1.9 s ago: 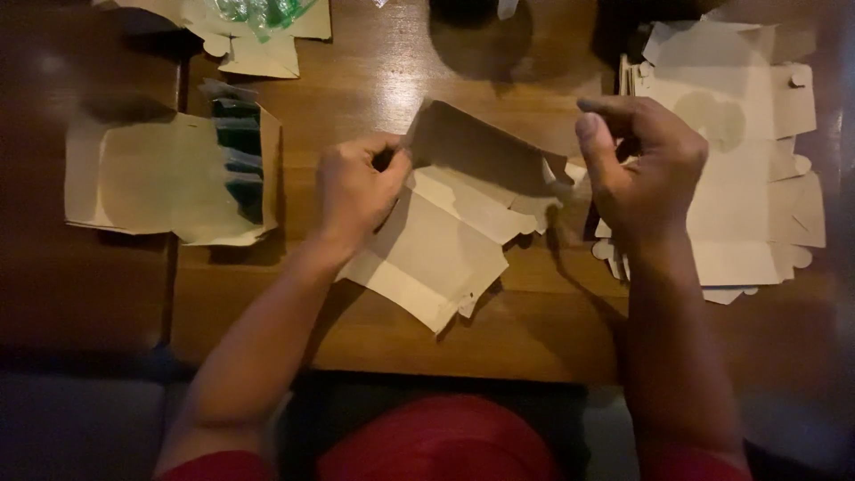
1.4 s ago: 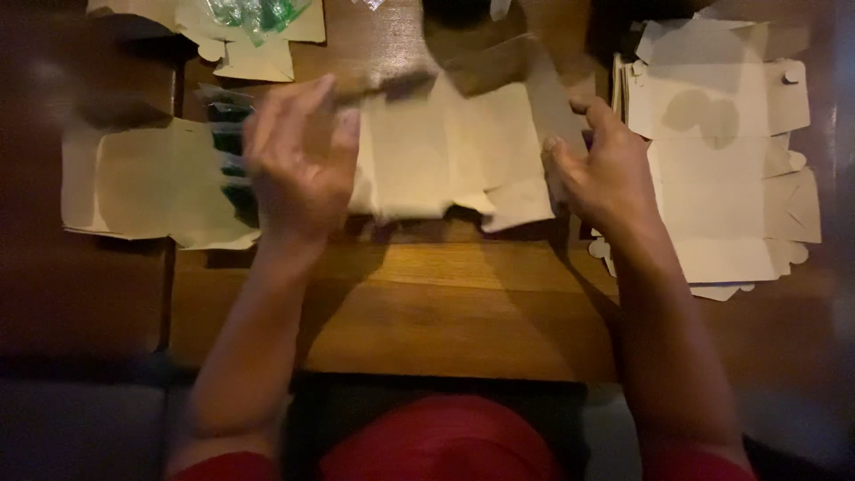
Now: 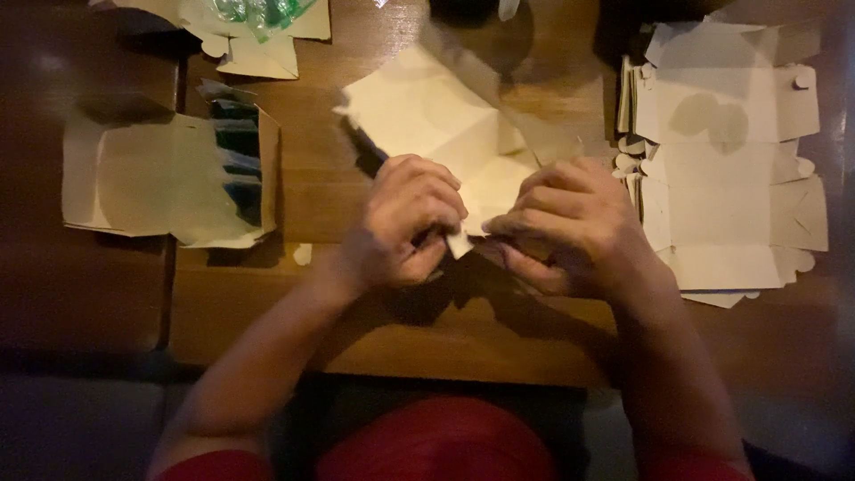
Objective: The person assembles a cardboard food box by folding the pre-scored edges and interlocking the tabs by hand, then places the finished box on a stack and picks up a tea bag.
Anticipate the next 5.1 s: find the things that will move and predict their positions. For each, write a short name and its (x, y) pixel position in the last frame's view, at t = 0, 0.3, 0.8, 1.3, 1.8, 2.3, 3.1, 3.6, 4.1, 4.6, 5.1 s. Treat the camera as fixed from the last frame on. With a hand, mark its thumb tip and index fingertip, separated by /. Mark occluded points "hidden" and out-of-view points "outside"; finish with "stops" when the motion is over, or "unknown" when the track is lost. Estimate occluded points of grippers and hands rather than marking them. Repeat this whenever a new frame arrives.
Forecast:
brown cardboard food box: (461, 144) (522, 141) (530, 135) (530, 136) (545, 138) (550, 135) (545, 126) (508, 123) (503, 133) (534, 135) (539, 126)
left hand: (444, 227)/(451, 229) (439, 200)/(445, 213) (459, 206)/(462, 200) (465, 209)/(472, 204) (465, 201)/(472, 184) (470, 207)/(481, 178) (462, 197)/(467, 174) (477, 204)/(480, 185) (483, 207)/(474, 199) (458, 189)/(462, 182) (463, 197)/(466, 190)
right hand: (480, 241)/(491, 229) (494, 230)/(496, 216) (482, 201)/(498, 205) (487, 207)/(497, 220) (482, 199)/(494, 214) (485, 196)/(487, 198) (483, 215)/(486, 199) (486, 206)/(489, 191) (480, 198)/(494, 197) (474, 199)/(489, 188) (479, 192)/(483, 199)

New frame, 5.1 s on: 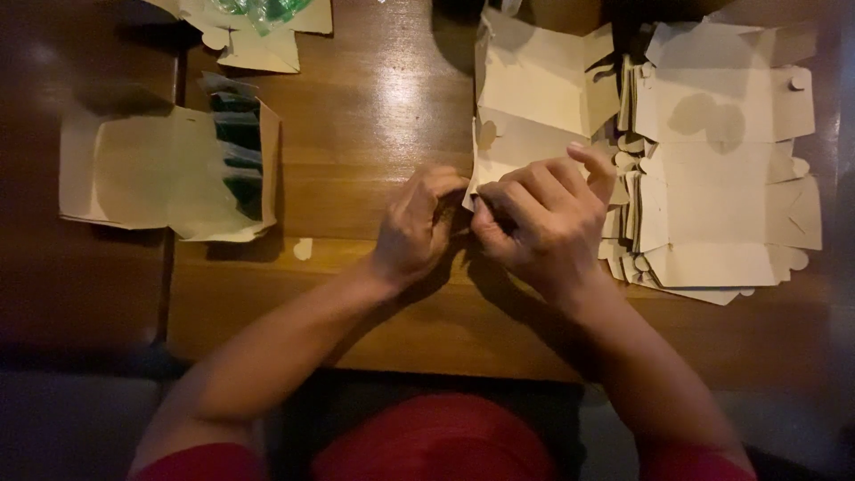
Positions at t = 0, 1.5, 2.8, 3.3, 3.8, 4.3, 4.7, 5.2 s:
brown cardboard food box: (541, 123) (501, 118) (504, 112) (502, 114) (507, 167) (465, 268) (465, 275) (468, 276)
left hand: (464, 194)/(467, 187) (473, 204)/(466, 199) (466, 191)/(477, 189) (458, 182)/(445, 167) (438, 192)/(452, 170) (406, 200)/(435, 185) (440, 194)/(450, 178) (445, 187)/(437, 169)
right hand: (480, 189)/(484, 196) (478, 191)/(484, 196) (483, 192)/(490, 198) (476, 202)/(482, 195) (504, 182)/(505, 175) (455, 208)/(468, 200) (464, 205)/(483, 203) (467, 204)/(479, 205)

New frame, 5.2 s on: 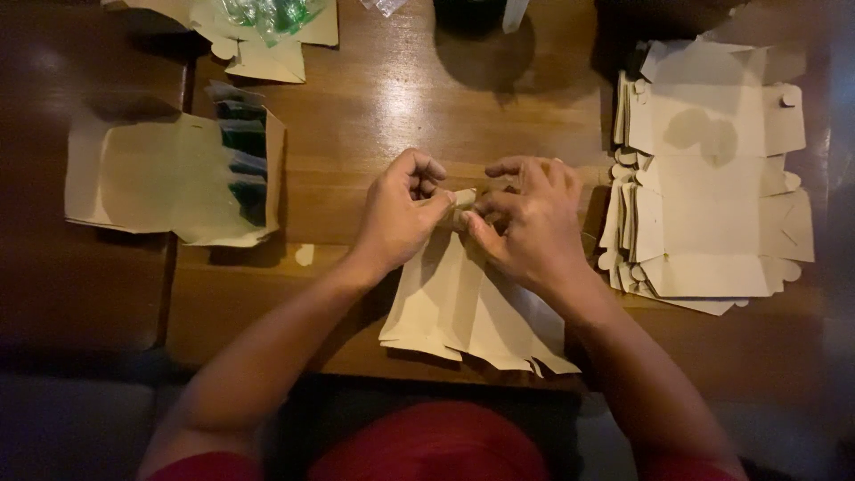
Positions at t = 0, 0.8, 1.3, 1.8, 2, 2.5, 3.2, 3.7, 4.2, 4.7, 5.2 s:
brown cardboard food box: (470, 283) (476, 282) (477, 283) (482, 284) (479, 284) (478, 284) (445, 165) (430, 143) (420, 141) (400, 154) (460, 200)
left hand: (448, 196)/(441, 179) (450, 201)/(454, 186) (454, 208)/(459, 194) (460, 227)/(466, 206) (450, 230)/(459, 218) (447, 229)/(447, 225) (377, 152)/(374, 137) (479, 228)/(474, 189) (458, 198)/(460, 191) (469, 215)/(464, 189) (491, 279)/(492, 283)
right hand: (469, 213)/(481, 214) (467, 225)/(482, 209) (474, 215)/(486, 215) (495, 228)/(511, 205) (504, 231)/(504, 214) (494, 224)/(493, 212) (555, 156)/(558, 124) (514, 175)/(521, 167) (537, 154)/(549, 122) (489, 200)/(480, 184) (547, 146)/(565, 105)

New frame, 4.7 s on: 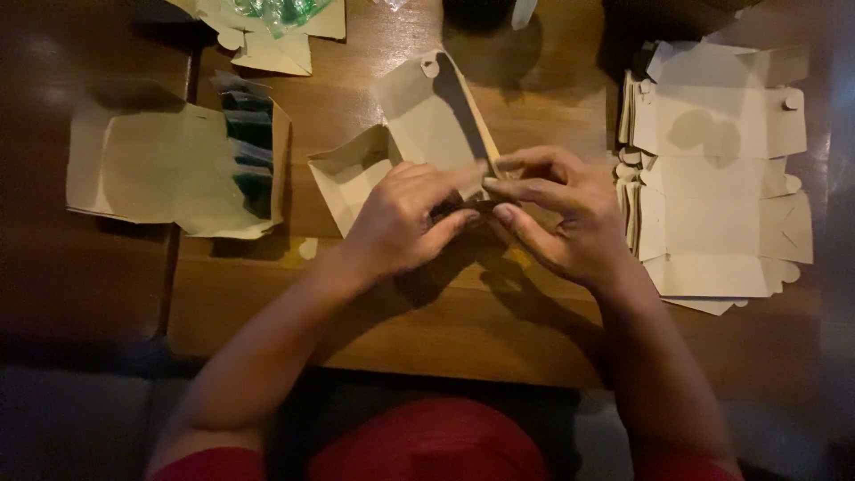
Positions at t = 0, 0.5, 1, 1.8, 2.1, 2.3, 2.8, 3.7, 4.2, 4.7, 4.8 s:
brown cardboard food box: (407, 150) (466, 198) (464, 192) (478, 154) (476, 152) (472, 150) (494, 163) (532, 173) stops
left hand: (475, 213)/(471, 186) (496, 277)/(497, 282) (478, 272)/(479, 274) (399, 177)/(403, 186) (359, 110)/(370, 89) (355, 136)/(351, 92) (468, 252)/(441, 163) (469, 218)/(463, 220) (462, 212)/(461, 225) (467, 219)/(460, 230) (466, 222)/(462, 232)
right hand: (495, 198)/(487, 182) (554, 146)/(573, 105) (552, 153)/(570, 116) (577, 198)/(549, 180) (566, 200)/(555, 182) (569, 181)/(573, 168) (535, 221)/(539, 222) (491, 239)/(494, 235) (485, 243)/(487, 237) (481, 238)/(490, 241) (481, 241)/(490, 244)

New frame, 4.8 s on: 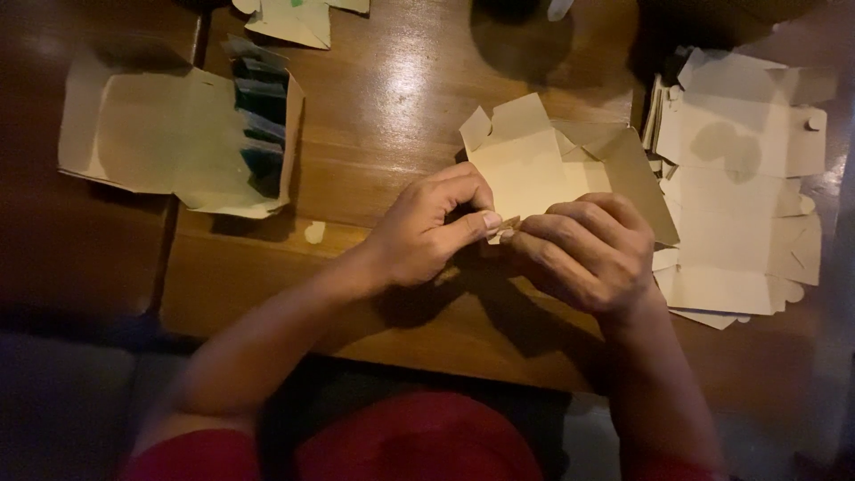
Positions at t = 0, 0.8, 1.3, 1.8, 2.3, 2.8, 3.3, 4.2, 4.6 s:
brown cardboard food box: (564, 171) (560, 172) (561, 171) (563, 159) (573, 155) (547, 127) (548, 121) (581, 138) (574, 133)
left hand: (493, 216)/(487, 227) (492, 215)/(482, 228) (495, 223)/(485, 231) (488, 196)/(481, 203) (492, 206)/(480, 211) (495, 212)/(480, 211) (479, 170)/(469, 184) (510, 207)/(501, 219) (513, 202)/(510, 217)
right hand: (512, 237)/(518, 241) (503, 238)/(508, 242) (505, 237)/(509, 243) (511, 226)/(516, 212) (502, 227)/(507, 224) (512, 214)/(534, 201) (540, 220)/(547, 199) (539, 218)/(548, 222) (523, 205)/(541, 218)

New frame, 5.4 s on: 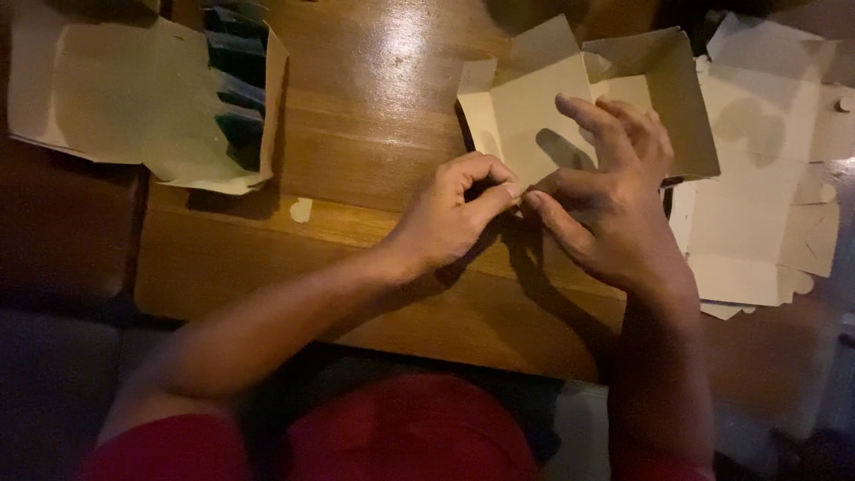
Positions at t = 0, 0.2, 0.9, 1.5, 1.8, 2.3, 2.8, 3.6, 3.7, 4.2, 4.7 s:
brown cardboard food box: (585, 110) (583, 110) (580, 110) (582, 112) (579, 104) (574, 93) (573, 94) (577, 95) stops
left hand: (518, 186)/(519, 204) (486, 190)/(514, 193) (498, 195)/(510, 190) (499, 194)/(512, 191) (496, 186)/(508, 177) (498, 188)/(512, 181) (492, 190)/(504, 195) (496, 181)/(496, 192) (498, 180)/(493, 192) (512, 179)/(508, 187) (512, 178)/(509, 189)
right hand: (529, 198)/(541, 201) (521, 195)/(527, 195) (512, 195)/(522, 193) (515, 195)/(533, 194) (514, 183)/(524, 182) (507, 190)/(526, 186) (507, 202)/(518, 191) (514, 185)/(527, 178) (514, 185)/(526, 176) (529, 179)/(531, 173) (524, 180)/(533, 177)

